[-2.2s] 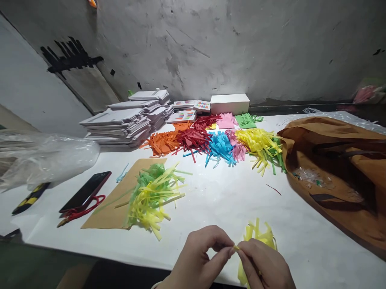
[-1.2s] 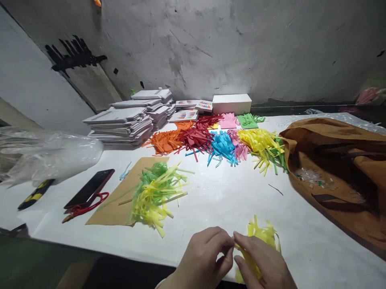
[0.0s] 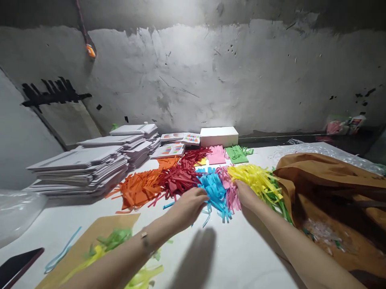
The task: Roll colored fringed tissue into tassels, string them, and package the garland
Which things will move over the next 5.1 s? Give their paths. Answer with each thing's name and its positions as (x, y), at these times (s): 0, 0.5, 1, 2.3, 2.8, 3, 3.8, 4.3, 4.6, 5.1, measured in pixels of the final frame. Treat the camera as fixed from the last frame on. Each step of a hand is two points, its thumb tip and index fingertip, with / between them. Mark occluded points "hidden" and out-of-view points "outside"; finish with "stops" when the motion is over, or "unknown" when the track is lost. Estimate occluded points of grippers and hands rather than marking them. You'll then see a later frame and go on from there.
left hand: (203, 201)/(209, 202) (226, 185)/(229, 179) (221, 180)/(222, 179) (227, 183)/(225, 181) (228, 180)/(226, 180) (227, 180)/(225, 181) (226, 180)/(226, 178) (229, 185)/(231, 186) stops
right hand: (231, 187)/(232, 182) (231, 187)/(232, 183) (226, 187)/(227, 183) (229, 188)/(231, 185) (229, 189)/(232, 188) (231, 187)/(234, 186) (231, 186)/(235, 186) (232, 183)/(235, 184) (237, 181)/(233, 180) (239, 185)/(234, 184)

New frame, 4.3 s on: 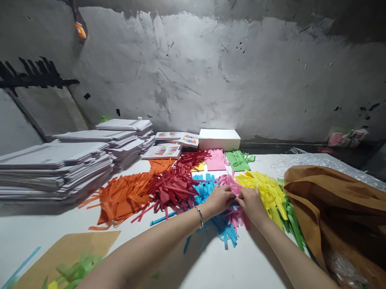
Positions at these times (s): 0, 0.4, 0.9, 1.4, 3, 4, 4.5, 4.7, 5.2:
pink fringed tissue sheet stack: (234, 199) (235, 201) (235, 201) (236, 200) (283, 277) outside outside outside outside
single pink fringed tissue piece: hidden hidden hidden hidden (284, 276) outside outside outside outside
left hand: (232, 199)/(234, 200) (233, 197)/(232, 197) (232, 197)/(232, 197) (239, 198)/(238, 197) (243, 224)/(247, 207) unknown
right hand: (234, 197)/(239, 198) (241, 195)/(237, 194) (244, 201)/(238, 198) (244, 197)/(242, 199) outside outside outside outside outside

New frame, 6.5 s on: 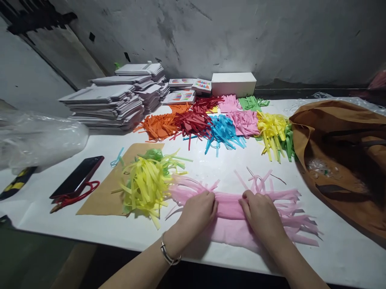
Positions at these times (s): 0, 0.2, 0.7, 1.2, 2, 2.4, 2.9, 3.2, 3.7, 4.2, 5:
single pink fringed tissue piece: (229, 207) (230, 206) (230, 210) (226, 206) (228, 211) (229, 210) (224, 214) (225, 218) (229, 217) (232, 216) (236, 214)
left hand: (214, 201)/(212, 206) (214, 199)/(212, 206) (221, 218)/(220, 222) (211, 203)/(210, 208) (219, 216)/(218, 221) (215, 207)/(214, 211) (218, 210)/(219, 215) (219, 215)/(220, 220) (217, 217)/(217, 222) (223, 218)/(220, 222) (231, 221)/(229, 225)
right hand: (243, 197)/(245, 203) (243, 203)/(239, 197) (241, 220)/(234, 223) (240, 196)/(244, 208) (241, 212)/(238, 219) (242, 202)/(241, 207) (228, 212)/(228, 220) (232, 217)/(231, 225) (244, 214)/(239, 218) (243, 212)/(241, 219) (243, 208)/(237, 217)

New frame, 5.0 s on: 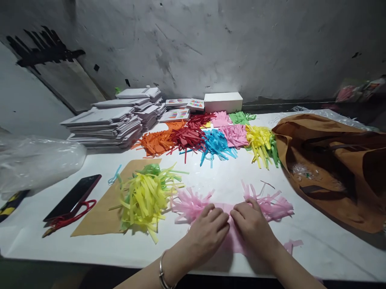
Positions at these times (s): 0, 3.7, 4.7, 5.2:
single pink fringed tissue piece: (230, 219) (259, 254) (258, 256) (254, 257)
left hand: (227, 227)/(225, 231) (259, 254)/(259, 258) (255, 255)/(255, 259) (250, 258)/(255, 262)
right hand: (236, 212)/(232, 222) (265, 256)/(269, 274) (259, 262)/(257, 257) (256, 260)/(253, 267)

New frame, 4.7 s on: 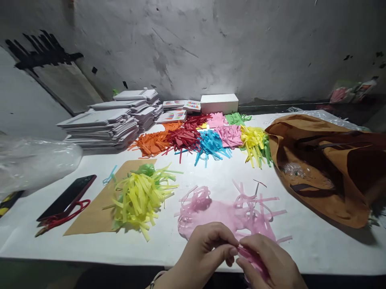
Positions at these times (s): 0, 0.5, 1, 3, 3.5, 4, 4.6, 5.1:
single pink fringed tissue piece: (241, 250) (238, 252) (236, 255) (237, 266) (236, 267) (234, 261) (231, 261) (227, 268)
left hand: (238, 250)/(239, 253) (235, 253)/(239, 257) (233, 253)/(236, 256) (236, 265)/(229, 264) (234, 271)/(230, 271) (230, 265)/(232, 265) (219, 262)/(227, 266) (215, 268)/(221, 267)
right hand: (242, 257)/(241, 252) (240, 255)/(237, 261) (241, 257)/(235, 261) unknown

